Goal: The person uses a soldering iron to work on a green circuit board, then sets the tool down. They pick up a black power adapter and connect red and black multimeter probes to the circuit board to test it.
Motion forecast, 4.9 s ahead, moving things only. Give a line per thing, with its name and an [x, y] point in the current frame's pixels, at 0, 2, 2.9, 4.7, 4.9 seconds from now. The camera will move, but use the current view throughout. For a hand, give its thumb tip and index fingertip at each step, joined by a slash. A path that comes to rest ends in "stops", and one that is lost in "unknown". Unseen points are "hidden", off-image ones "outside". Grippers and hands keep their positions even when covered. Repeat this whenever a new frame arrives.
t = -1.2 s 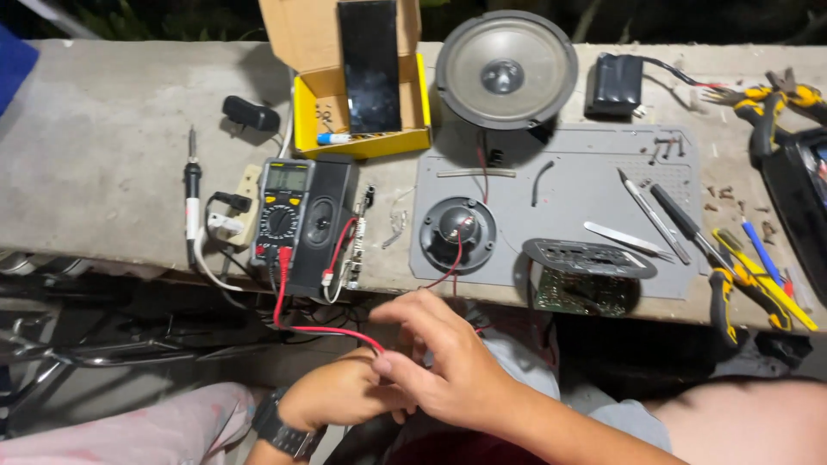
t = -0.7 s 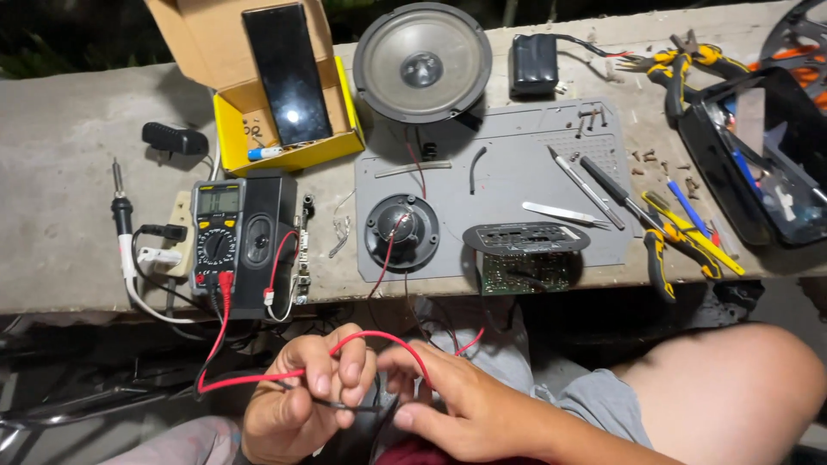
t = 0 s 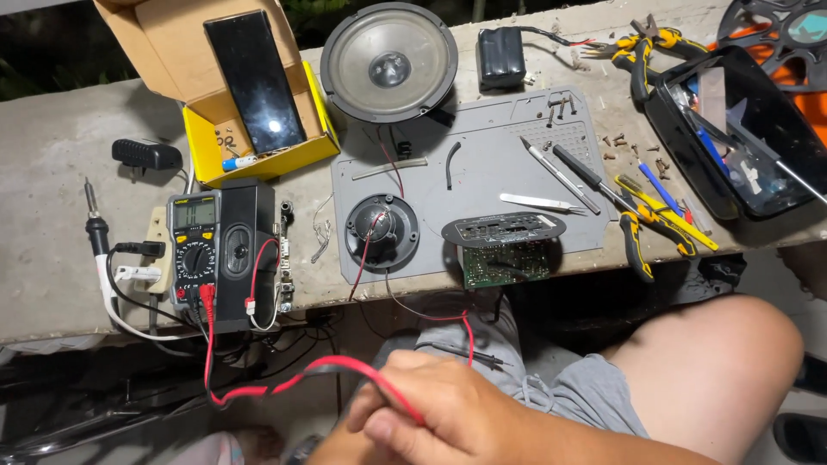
red and black multimeter probes with leads: [407, 400] [610, 434] [595, 379] [650, 296] [630, 297]
right hand: [377, 422]/[358, 418] [592, 434]/[550, 373] [616, 384]/[594, 356] [630, 278]/[641, 260] [615, 285]/[626, 266]

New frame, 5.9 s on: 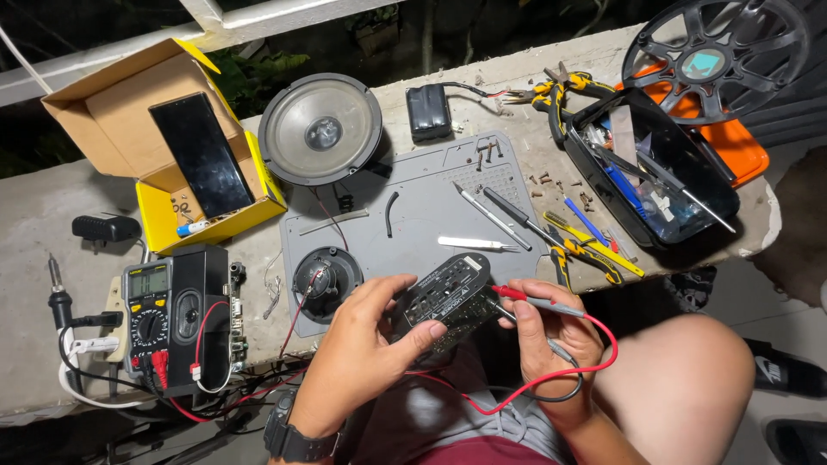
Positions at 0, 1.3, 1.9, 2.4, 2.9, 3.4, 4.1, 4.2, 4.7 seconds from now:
red and black multimeter probes with leads: [535, 316] [541, 310] [538, 311] [532, 304] stops
left hand: [438, 326]/[419, 283] [443, 313]/[459, 269] [446, 312]/[456, 265] [448, 311]/[457, 264] [448, 311]/[456, 265] [447, 312]/[458, 264] [447, 314]/[453, 261] [447, 314]/[454, 264] [446, 314]/[458, 274]
right hand: [521, 303]/[527, 288] [523, 297]/[524, 280] [520, 294]/[521, 278] [510, 292]/[512, 274] stops

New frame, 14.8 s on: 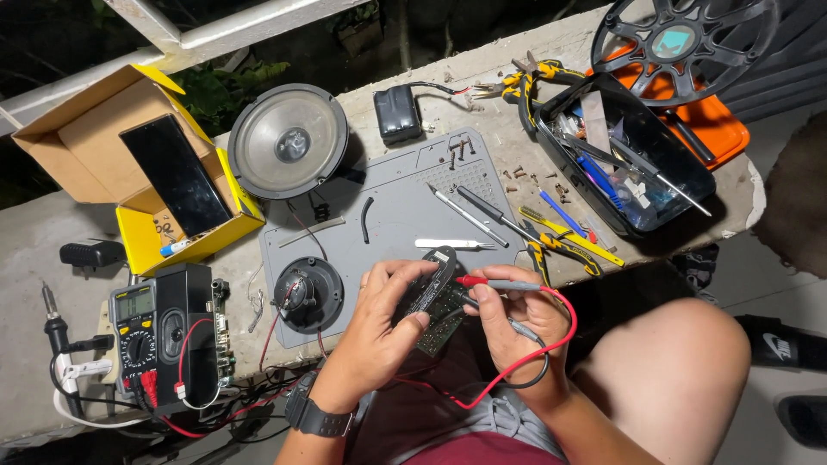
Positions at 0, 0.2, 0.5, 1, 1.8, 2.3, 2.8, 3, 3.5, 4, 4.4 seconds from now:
red and black multimeter probes with leads: [504, 300] [504, 300] [503, 298] [503, 298] [504, 298] [503, 298] [513, 306] [530, 311] [507, 314] [491, 323] [451, 358]
green circuit board with black oval panel: [434, 301] [434, 301] [434, 301] [434, 301] [434, 300] [436, 300] [435, 300] [436, 300] [444, 291] [433, 306] [408, 312]
left hand: [420, 318]/[436, 271] [419, 318]/[436, 271] [420, 318]/[436, 271] [419, 320]/[427, 272] [420, 319]/[433, 274] [420, 317]/[437, 271] [421, 317]/[433, 267] [420, 316]/[426, 262] [439, 308]/[433, 262] [406, 307]/[416, 265] [374, 331]/[394, 273]
right hand: [481, 288]/[484, 272] [481, 288]/[484, 273] [481, 288]/[483, 271] [480, 288]/[483, 272] [480, 288]/[483, 273] [481, 287]/[482, 272] [493, 291]/[500, 275] [518, 295]/[514, 271] [497, 316]/[482, 304] [488, 326]/[474, 300] [467, 343]/[450, 323]

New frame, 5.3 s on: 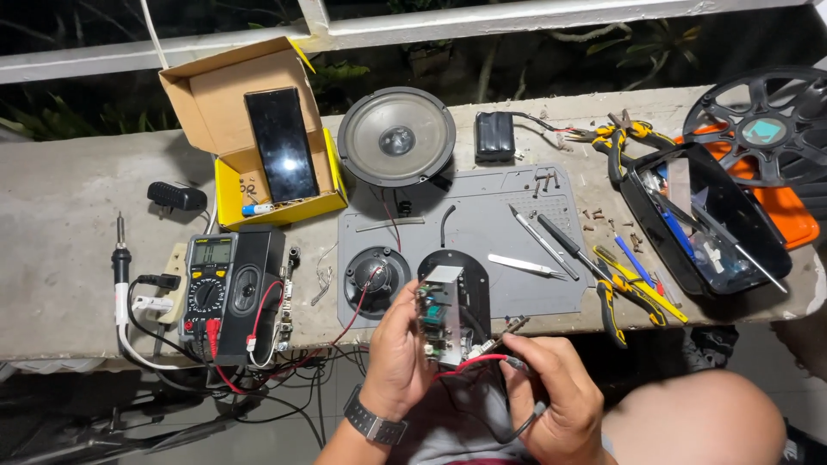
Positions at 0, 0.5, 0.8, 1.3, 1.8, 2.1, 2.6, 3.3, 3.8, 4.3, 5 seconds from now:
red and black multimeter probes with leads: [517, 377] [492, 404] [493, 406] [494, 403] [537, 371] [519, 369] [527, 354] [541, 351] [561, 349] [545, 334] [597, 384]
green circuit board with black oval panel: [450, 310] [407, 319] [411, 319] [413, 309] [448, 291] [470, 291] [472, 283] [503, 281] [522, 284] [503, 271] [488, 267]
left hand: [424, 301]/[437, 280] [400, 291]/[428, 286] [389, 298]/[427, 297] [396, 289]/[428, 293] [418, 280]/[432, 267] [438, 284]/[449, 268] [446, 282]/[448, 269] [479, 306]/[498, 278] [545, 176]/[577, 114] [487, 326]/[474, 278] [448, 301]/[427, 261]
right hand: [510, 364]/[509, 339] [476, 390]/[484, 353] [475, 390]/[490, 353] [475, 385]/[490, 345] [511, 352]/[527, 313] [494, 350]/[504, 320] [494, 339]/[514, 302] [516, 327]/[526, 310] [535, 334]/[544, 318] [508, 312]/[521, 297] [565, 360]/[548, 347]

